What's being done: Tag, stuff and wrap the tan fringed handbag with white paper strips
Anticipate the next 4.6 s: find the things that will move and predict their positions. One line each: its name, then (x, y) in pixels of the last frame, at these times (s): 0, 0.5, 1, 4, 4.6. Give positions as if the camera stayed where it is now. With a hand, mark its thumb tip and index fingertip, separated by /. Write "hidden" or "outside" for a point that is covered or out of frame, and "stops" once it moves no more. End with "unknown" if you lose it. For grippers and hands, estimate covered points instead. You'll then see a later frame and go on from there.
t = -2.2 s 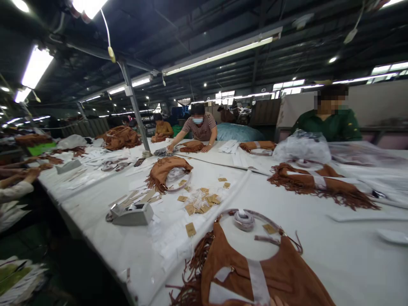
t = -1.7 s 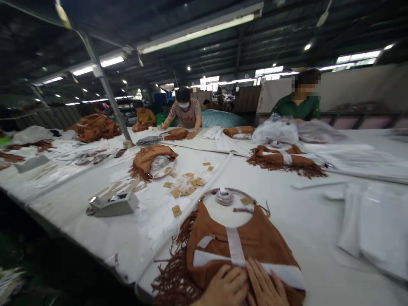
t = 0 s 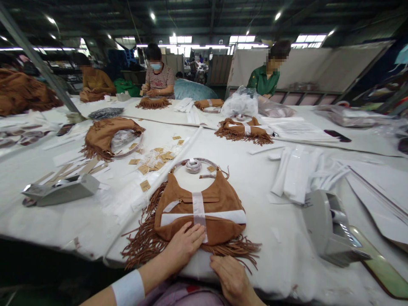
left hand: (195, 244)/(206, 236) (193, 244)/(205, 236) (194, 247)/(207, 237) (199, 255)/(205, 244) (196, 249)/(203, 244)
right hand: (221, 267)/(209, 266) (215, 274)/(202, 271) (209, 275)/(200, 277) (222, 266)/(212, 256) (212, 259)/(201, 257)

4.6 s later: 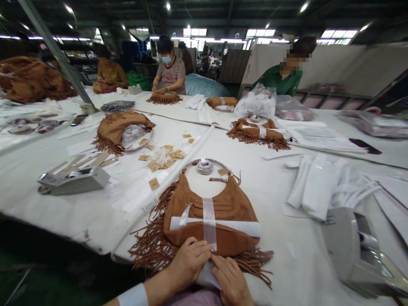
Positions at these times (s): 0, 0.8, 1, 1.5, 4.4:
translucent white paper strip: (210, 229) (209, 226) (210, 224) (210, 218) (207, 223)
left hand: (205, 258)/(212, 254) (203, 266)/(212, 252) (203, 253)/(210, 241) (205, 240)/(209, 228) (218, 272)/(219, 247)
right hand: (223, 274)/(210, 269) (223, 264)/(210, 260) (221, 251)/(209, 247) (216, 234)/(214, 240) outside

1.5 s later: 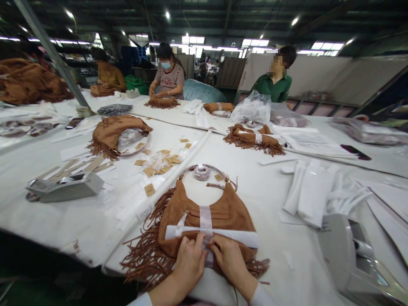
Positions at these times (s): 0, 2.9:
left hand: (201, 250)/(205, 237) (214, 283)/(216, 256)
right hand: (213, 243)/(210, 249) outside

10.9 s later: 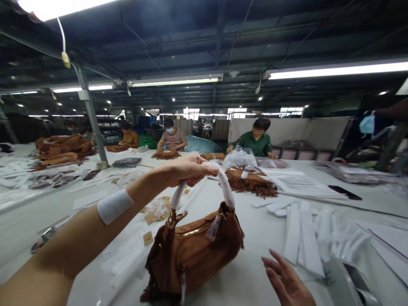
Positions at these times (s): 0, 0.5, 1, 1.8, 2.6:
tan fringed handbag: (194, 251) (192, 295) outside (217, 235) (213, 260)
left hand: (223, 171)/(215, 175) (256, 201)/(238, 204) (242, 177)/(229, 184) (219, 202)/(216, 205) (184, 256)/(185, 244)
right hand: (268, 266)/(269, 251) (243, 287)/(239, 230) unknown

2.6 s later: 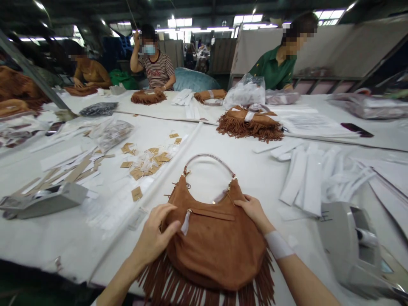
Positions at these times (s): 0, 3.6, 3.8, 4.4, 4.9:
tan fringed handbag: (214, 238) (209, 198) stops
small hang tag with white string: hidden (140, 194) (151, 215) (186, 220) (221, 219)
left hand: (177, 219)/(178, 205) (133, 176)/(137, 182) (155, 184)/(158, 190) (197, 219)/(190, 207) (215, 227)/(214, 232)

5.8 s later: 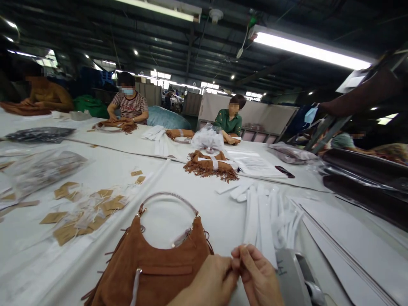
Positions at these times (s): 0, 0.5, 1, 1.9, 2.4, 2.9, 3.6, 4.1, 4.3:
small hang tag with white string: (237, 270) (189, 225) (192, 224) (193, 222) (194, 222) (198, 217) (196, 217) (197, 208) (197, 208)
left hand: (239, 273)/(243, 283) (192, 211)/(195, 216) (197, 215)/(198, 220) (197, 216)/(199, 217) (196, 217)/(199, 218) (195, 211)/(197, 218) (196, 209)/(195, 217) (197, 198)/(197, 205) (198, 203)/(198, 204)
right hand: (243, 249)/(239, 250) (218, 219)/(217, 223) (204, 211)/(203, 215) (205, 208)/(204, 213) (204, 210)/(203, 217) (203, 211)/(200, 214) (201, 211)/(199, 214) (199, 205)/(198, 208) (200, 204)/(199, 210)

